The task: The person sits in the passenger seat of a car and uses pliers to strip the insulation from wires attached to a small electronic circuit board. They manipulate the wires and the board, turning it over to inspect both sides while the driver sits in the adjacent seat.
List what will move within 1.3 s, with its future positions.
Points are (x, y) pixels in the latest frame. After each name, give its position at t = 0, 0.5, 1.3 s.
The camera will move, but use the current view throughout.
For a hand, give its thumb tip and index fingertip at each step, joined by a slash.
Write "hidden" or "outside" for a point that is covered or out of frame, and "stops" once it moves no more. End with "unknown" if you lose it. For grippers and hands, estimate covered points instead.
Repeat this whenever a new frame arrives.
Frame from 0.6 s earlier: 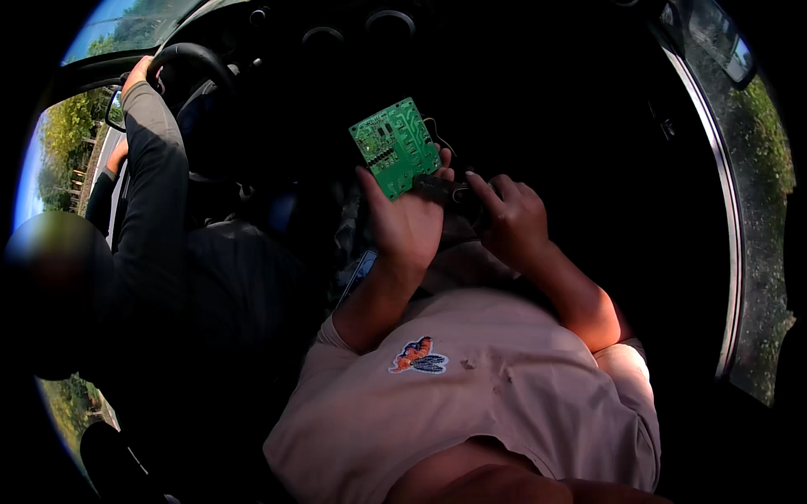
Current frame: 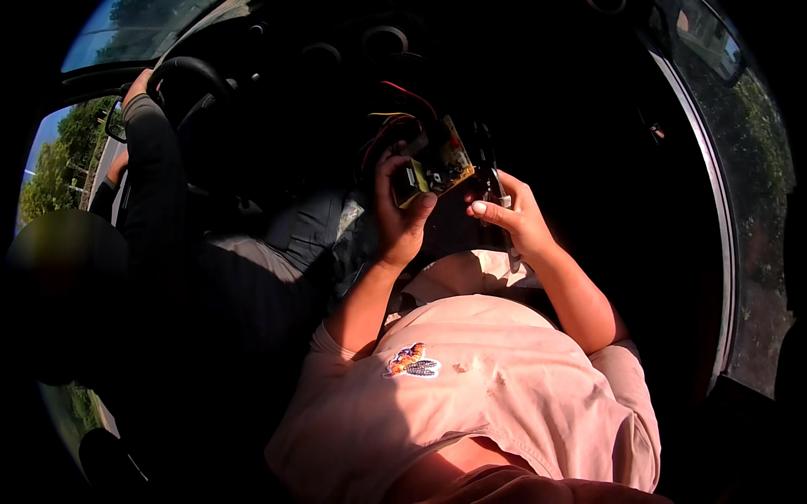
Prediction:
small circuit board with wires: (431, 165) (460, 163) (475, 112)
black wire-stripping pliers: (493, 184) (515, 179) (519, 115)
left hand: (434, 200)/(409, 159) (467, 211)/(439, 162) (458, 112)/(457, 91)
right hand: (470, 209)/(468, 177) (496, 181)/(478, 166) (506, 133)/(495, 116)

